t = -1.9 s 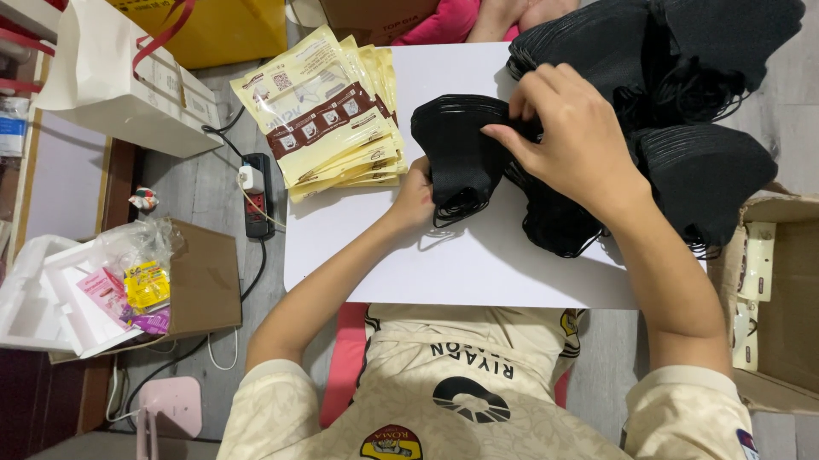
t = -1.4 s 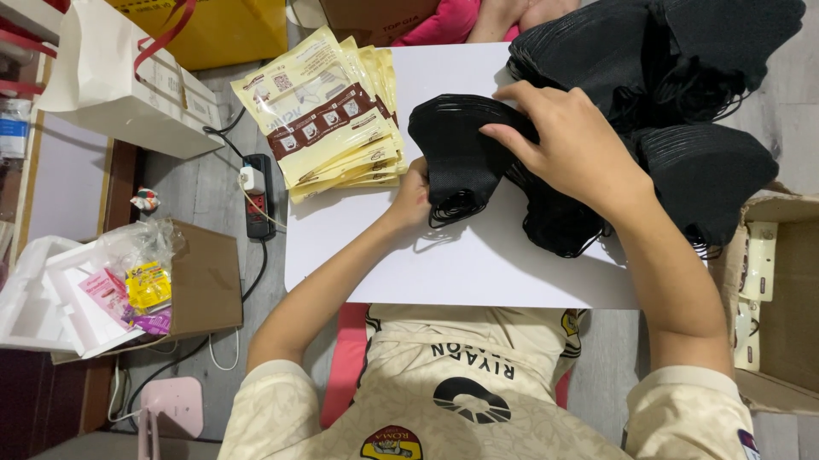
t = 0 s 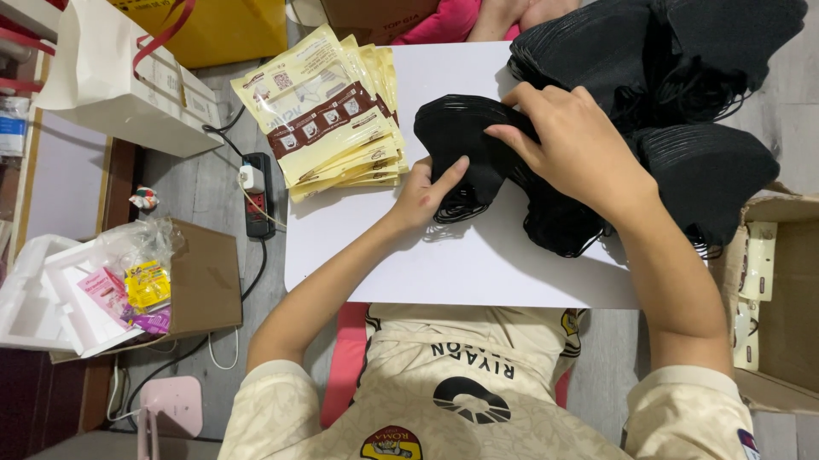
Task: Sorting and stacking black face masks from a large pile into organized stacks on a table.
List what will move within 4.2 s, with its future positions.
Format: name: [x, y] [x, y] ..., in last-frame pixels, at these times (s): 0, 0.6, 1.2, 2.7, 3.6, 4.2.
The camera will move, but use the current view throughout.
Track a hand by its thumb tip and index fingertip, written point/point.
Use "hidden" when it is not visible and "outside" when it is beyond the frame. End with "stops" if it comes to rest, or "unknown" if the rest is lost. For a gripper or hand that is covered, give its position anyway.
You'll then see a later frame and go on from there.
left hand: [465, 161]/[479, 159] [465, 160]/[480, 159] [465, 160]/[479, 159] [460, 150]/[429, 185] [458, 148]/[431, 185] [456, 149]/[451, 177]
right hand: [490, 131]/[511, 110] [492, 132]/[510, 109] [493, 138]/[511, 108] [565, 111]/[574, 109] [598, 149]/[598, 128] [588, 157]/[592, 129]

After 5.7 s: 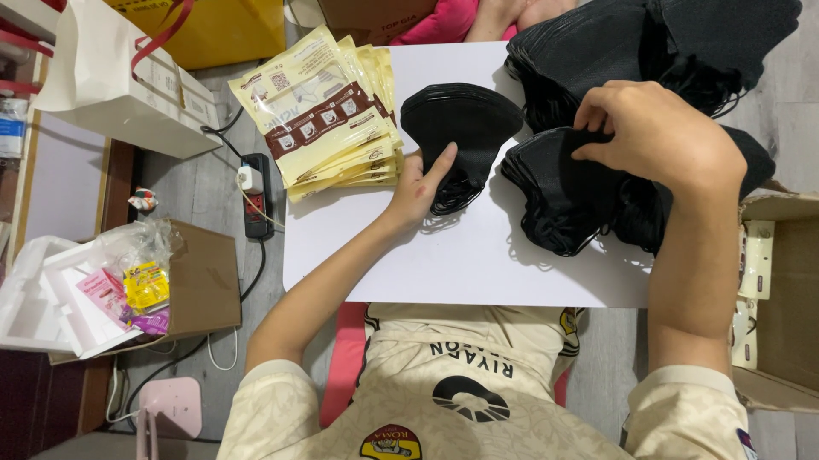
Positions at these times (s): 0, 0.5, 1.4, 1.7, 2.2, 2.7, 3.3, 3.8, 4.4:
black face mask: [566, 172] [566, 172] [566, 172] [566, 172] [566, 172] [568, 173] [570, 169] [575, 164] [579, 140]
left hand: [454, 147]/[437, 182] [453, 147]/[457, 169] [454, 148]/[436, 182] [453, 148]/[441, 180] [453, 148]/[437, 182] [453, 147]/[459, 170] [454, 148]/[435, 182] [453, 147]/[444, 180] [453, 148]/[444, 179]
right hand: [581, 158]/[583, 135] [583, 159]/[589, 135] [582, 158]/[590, 141] [584, 157]/[590, 143] [584, 151]/[584, 145] [592, 139]/[585, 138] [590, 145]/[598, 135] [584, 127]/[590, 126] [588, 87]/[589, 88]

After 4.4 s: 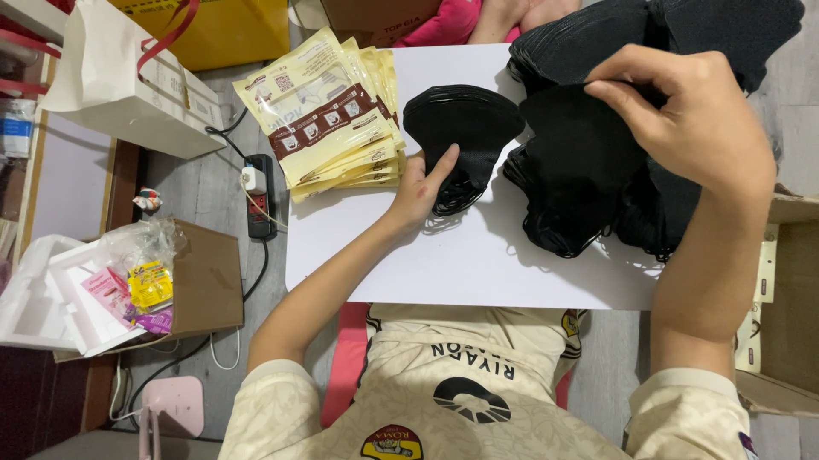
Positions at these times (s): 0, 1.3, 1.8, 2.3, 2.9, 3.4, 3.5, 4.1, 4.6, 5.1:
stack of black face masks: [463, 138] [462, 137] [461, 138] [470, 141] [522, 144] [512, 143] [501, 138] [485, 128] [475, 135] [478, 141]
black face mask: [582, 141] [675, 89] [659, 176] [680, 178] [707, 188] [701, 139] [667, 133] [491, 225] [476, 149] [478, 154]
left hand: [456, 148]/[447, 179] [455, 150]/[422, 184] [455, 149]/[425, 184] [459, 154]/[469, 171] [506, 157]/[516, 179] [495, 158]/[503, 180] [488, 153]/[483, 181] [474, 148]/[485, 151] [468, 158]/[479, 163] [467, 169]/[474, 175]
right hand: [591, 88]/[592, 89] [753, 31]/[756, 1] [664, 116]/[665, 127] [688, 108]/[709, 137] [745, 124]/[733, 145] [729, 48]/[720, 69] [683, 53]/[682, 60] [501, 189]/[493, 179] [479, 110]/[509, 113] [480, 114]/[517, 93]

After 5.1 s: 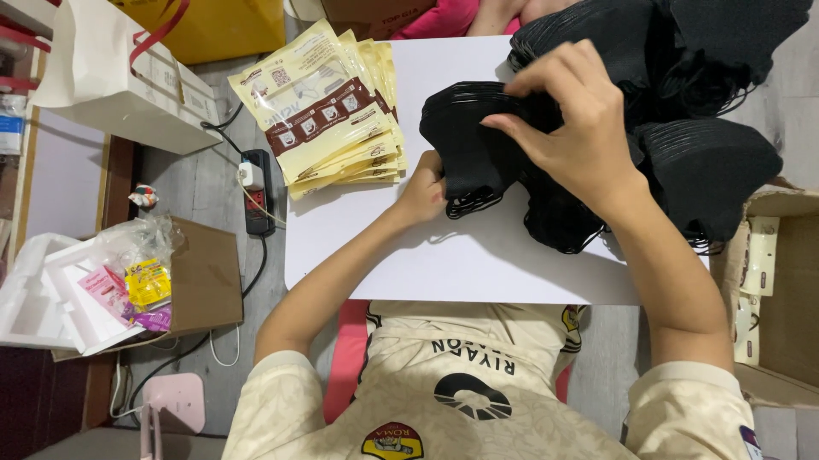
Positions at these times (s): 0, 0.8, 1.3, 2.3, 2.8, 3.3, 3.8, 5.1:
stack of black face masks: [476, 138] [472, 138] [473, 133] [473, 127] [467, 121] [462, 119] stops
left hand: [464, 166]/[472, 172] [481, 161]/[486, 137] [473, 153]/[474, 141] [469, 148]/[446, 175] [466, 140]/[423, 177] [463, 134]/[437, 170] [462, 133]/[451, 163] [461, 134]/[431, 171]
right hand: [477, 111]/[516, 89] [483, 123]/[503, 53] [506, 136]/[509, 86] [531, 136]/[548, 106] [578, 147]/[590, 115] [588, 148]/[593, 117] [586, 156]/[586, 123] [586, 154]/[588, 124]

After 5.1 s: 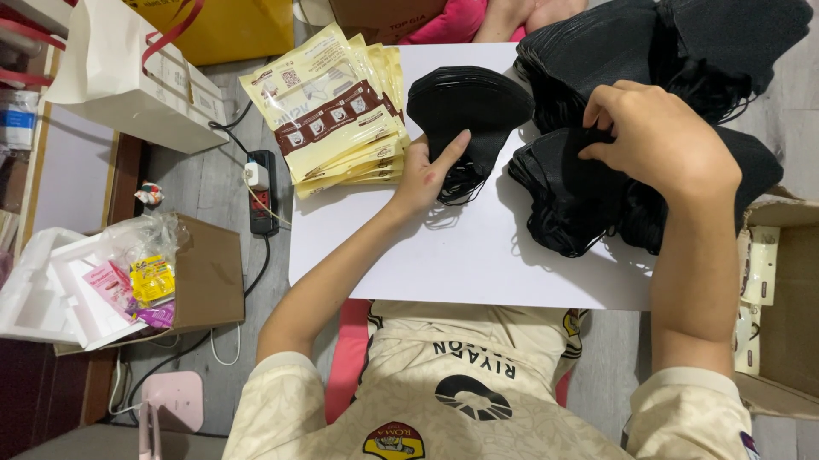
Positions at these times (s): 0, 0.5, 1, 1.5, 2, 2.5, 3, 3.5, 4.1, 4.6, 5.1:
stack of black face masks: [468, 120] [468, 120] [468, 120] [467, 119] [468, 120] [467, 120] [459, 112] [472, 122] [470, 116] [469, 129] [477, 144]
black face mask: [575, 172] [575, 172] [575, 172] [575, 172] [578, 171] [575, 141] [514, 154] [493, 217] [465, 169] [466, 149] hidden
left hand: [468, 136]/[437, 172] [468, 137]/[433, 175] [468, 137]/[428, 177] [469, 138]/[431, 176] [468, 137]/[431, 174] [469, 137]/[429, 174] [464, 144]/[447, 165] [471, 138]/[466, 152] [463, 156]/[458, 144] [457, 172]/[449, 143] [446, 188]/[462, 144]
right hand: [590, 159]/[593, 129] [589, 157]/[594, 127] [589, 157]/[596, 128] [592, 155]/[603, 136] [589, 151]/[603, 135] [575, 96]/[579, 94] [541, 116]/[536, 115] [509, 190]/[508, 181] [494, 146]/[517, 143] [494, 111]/[528, 120] [497, 131]/[524, 82]

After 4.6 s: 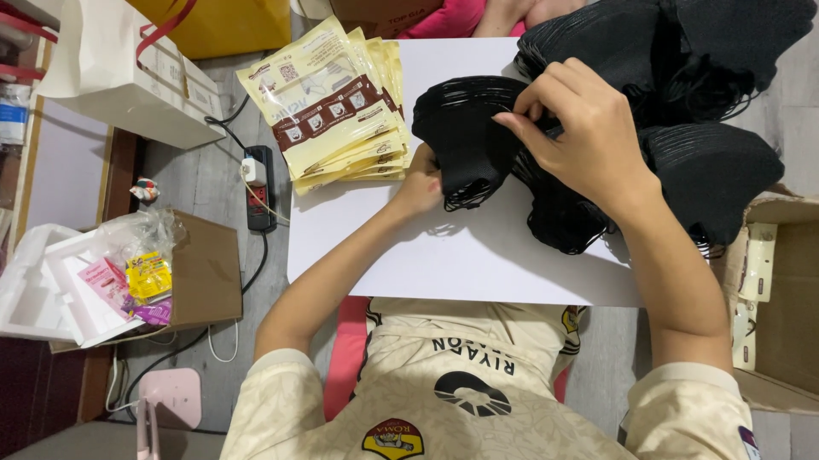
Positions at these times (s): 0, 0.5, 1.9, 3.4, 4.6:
stack of black face masks: [468, 125] [478, 141] [452, 243] [499, 164] [447, 137]
left hand: [457, 169]/[449, 140] [446, 185]/[463, 141] [461, 262]/[446, 224] [505, 199]/[504, 124] [468, 153]/[463, 112]
right hand: [496, 107]/[530, 116] [499, 128]/[527, 77] [437, 267]/[447, 197] [531, 144]/[527, 116] [492, 140]/[482, 146]

